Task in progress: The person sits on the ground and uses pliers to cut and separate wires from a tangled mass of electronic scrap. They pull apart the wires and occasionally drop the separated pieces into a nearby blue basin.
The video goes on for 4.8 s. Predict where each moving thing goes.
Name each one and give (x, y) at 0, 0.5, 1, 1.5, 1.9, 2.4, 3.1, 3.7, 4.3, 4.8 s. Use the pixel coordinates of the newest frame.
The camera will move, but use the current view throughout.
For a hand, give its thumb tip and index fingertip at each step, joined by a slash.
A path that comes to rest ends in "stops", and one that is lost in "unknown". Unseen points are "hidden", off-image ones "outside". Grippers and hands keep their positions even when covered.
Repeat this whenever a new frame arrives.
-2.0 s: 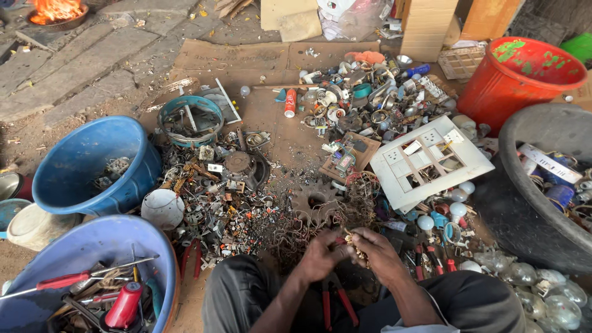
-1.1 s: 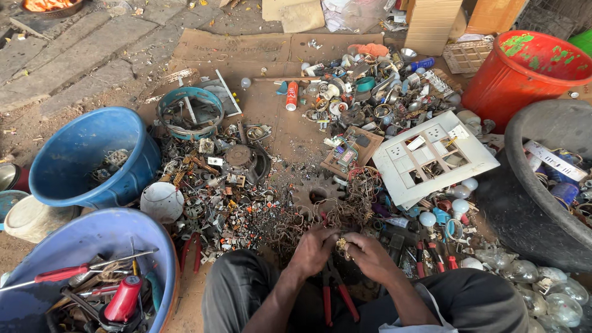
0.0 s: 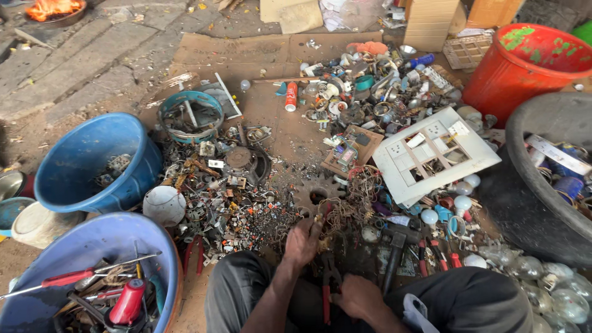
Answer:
gold ornate chain necklace: (323, 240) (316, 236) (316, 235) (310, 236) (309, 237) (307, 239) (310, 238) (313, 235) (305, 224) (351, 232)
red-handled pliers: (330, 285) (343, 280) (341, 256) (335, 267) (333, 266) (332, 268) (335, 260) (343, 257) (356, 267) hidden
left hand: (317, 223)/(314, 228) (312, 226)/(311, 213) (313, 218)/(316, 221) (311, 219)/(310, 222) (313, 222)/(312, 224) (312, 228)/(312, 227) (314, 226)/(313, 227) (307, 219)/(308, 219) (285, 210)/(285, 211) (356, 276)/(359, 276)
right hand: (334, 299)/(350, 294) (356, 298)/(363, 293) (350, 289)/(343, 273) (345, 299)/(338, 286) (341, 301)/(333, 284) (343, 301)/(335, 287) (329, 289)/(338, 287) (337, 270)/(343, 281) (351, 275)/(351, 276) (338, 256)/(347, 238)

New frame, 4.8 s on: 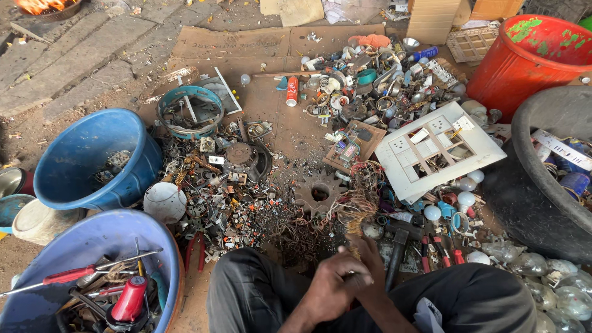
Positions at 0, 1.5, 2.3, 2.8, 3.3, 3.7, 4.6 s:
gold ornate chain necklace: (353, 231) (331, 239) (353, 240) (357, 230) (357, 224) (395, 207) (326, 284)
tangle of thin wires: (352, 207) (337, 217) (343, 224) (343, 224) (340, 220) (346, 212) (331, 229)
left hand: (359, 276)/(362, 277) (319, 249)/(317, 236) (329, 240)/(325, 233) (331, 235)/(325, 231) (327, 233)/(319, 229) (299, 232)/(296, 230) (331, 257)/(337, 266)
right hand: (340, 255)/(350, 236) (348, 221)/(345, 220) (349, 242)/(350, 244) (350, 238)/(353, 244) (351, 236)/(353, 236) (388, 220)/(391, 220) (343, 260)/(343, 235)

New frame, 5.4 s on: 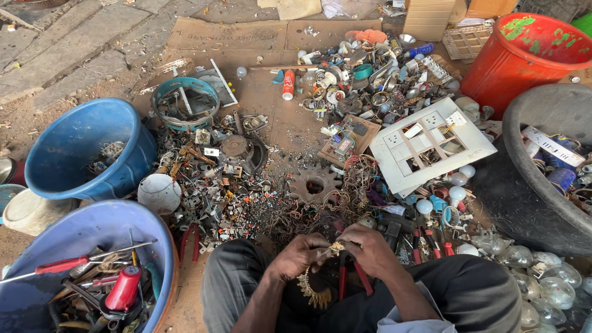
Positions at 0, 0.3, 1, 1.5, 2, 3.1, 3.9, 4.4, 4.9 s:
gold ornate chain necklace: (317, 282) (319, 267) (321, 274) (315, 266) (324, 270) (322, 261) (322, 233) (326, 241) (341, 262)
left hand: (330, 251)/(334, 252) (322, 236)/(324, 236) (328, 241)/(327, 242) (323, 238)/(320, 240) (326, 236)/(326, 240) (322, 234)/(321, 236) (323, 238)/(315, 227) (318, 239)/(324, 234) (334, 265)/(337, 259)
right hand: (343, 246)/(339, 240) (340, 243)/(341, 228) (339, 235)/(336, 238) (345, 243)/(344, 245) (334, 238)/(334, 232) (340, 240)/(341, 235) (338, 249)/(338, 254) (334, 253)/(334, 260) (335, 237)/(335, 239)

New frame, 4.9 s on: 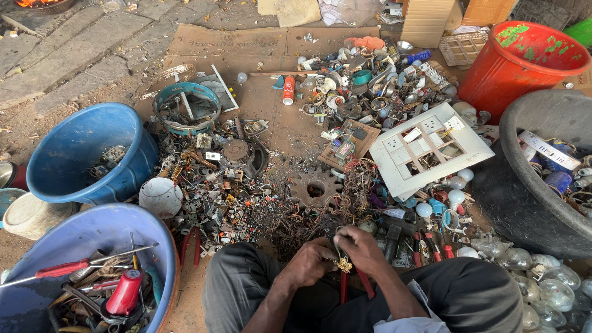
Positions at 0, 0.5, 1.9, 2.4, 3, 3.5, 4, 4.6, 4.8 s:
gold ornate chain necklace: (342, 265) (321, 249) (324, 257) (321, 262) (321, 268) (320, 266) (309, 247) (296, 244) (296, 240)
red-handled pliers: (352, 281) (352, 281) (352, 281) (352, 281) (352, 281) (352, 281) (350, 274) (337, 311) (344, 287)
left hand: (336, 267)/(339, 261) (325, 239)/(324, 239) (329, 242)/(331, 243) (326, 238)/(329, 241) (324, 241)/(326, 249) (323, 239)/(327, 243) (314, 234)/(311, 231) (292, 220)/(290, 220) (296, 220)/(298, 226)
right hand: (336, 240)/(336, 242) (362, 239)/(365, 235) (339, 239)/(334, 239) (337, 240)/(331, 238) (339, 238)/(335, 238) (336, 242)/(334, 238) (357, 276)/(365, 286) (345, 323)/(339, 317) (347, 320)/(335, 311)

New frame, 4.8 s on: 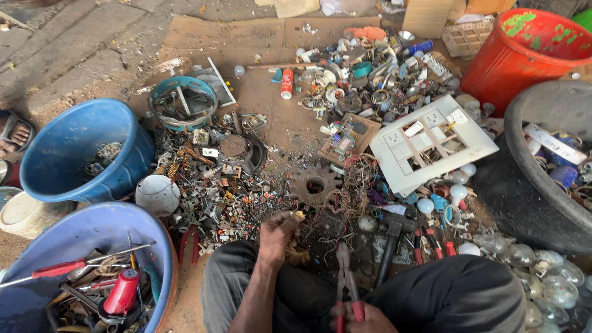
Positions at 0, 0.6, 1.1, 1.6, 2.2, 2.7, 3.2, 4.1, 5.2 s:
gold ornate chain necklace: (297, 239) (302, 251) (303, 251) (304, 252) (304, 251) (304, 252) (304, 253) (303, 253) (316, 248)
red-handled pliers: (346, 287) (331, 277) (334, 277) (334, 278) (335, 276) (333, 277) (333, 277) (334, 277) (343, 272)
left hand: (297, 218)/(299, 224) (309, 229)/(308, 226) (310, 230)/(310, 227) (311, 230)/(310, 228) (311, 230)/(311, 227) (312, 230)/(311, 228) (312, 232)/(311, 228) (310, 231)/(310, 229) (322, 230)/(323, 229)
right hand: (349, 318)/(337, 309) (350, 317)/(328, 296) (348, 317)/(330, 298) (345, 314)/(332, 300) (347, 314)/(332, 300) (343, 313)/(332, 300) (337, 313)/(332, 304) (333, 305)/(337, 310) (340, 287)/(343, 308)

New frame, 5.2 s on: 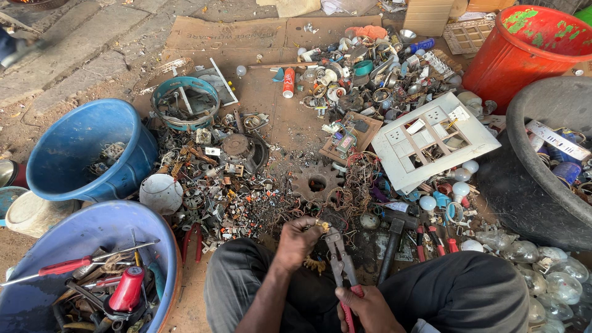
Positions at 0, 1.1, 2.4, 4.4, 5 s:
gold ornate chain necklace: (315, 248) (314, 235) (300, 240) (321, 244) (334, 250)
red-handled pliers: (343, 272) (342, 272) (350, 289) (328, 290) (328, 290)
left hand: (322, 230)/(323, 229) (317, 230)/(319, 231) (288, 216)/(296, 215) (307, 218)/(317, 218) (308, 220)/(319, 216)
right hand: (340, 287)/(343, 308) (341, 294)/(341, 301) (349, 292)/(342, 299) (499, 277)/(512, 264) (345, 258)/(340, 265)

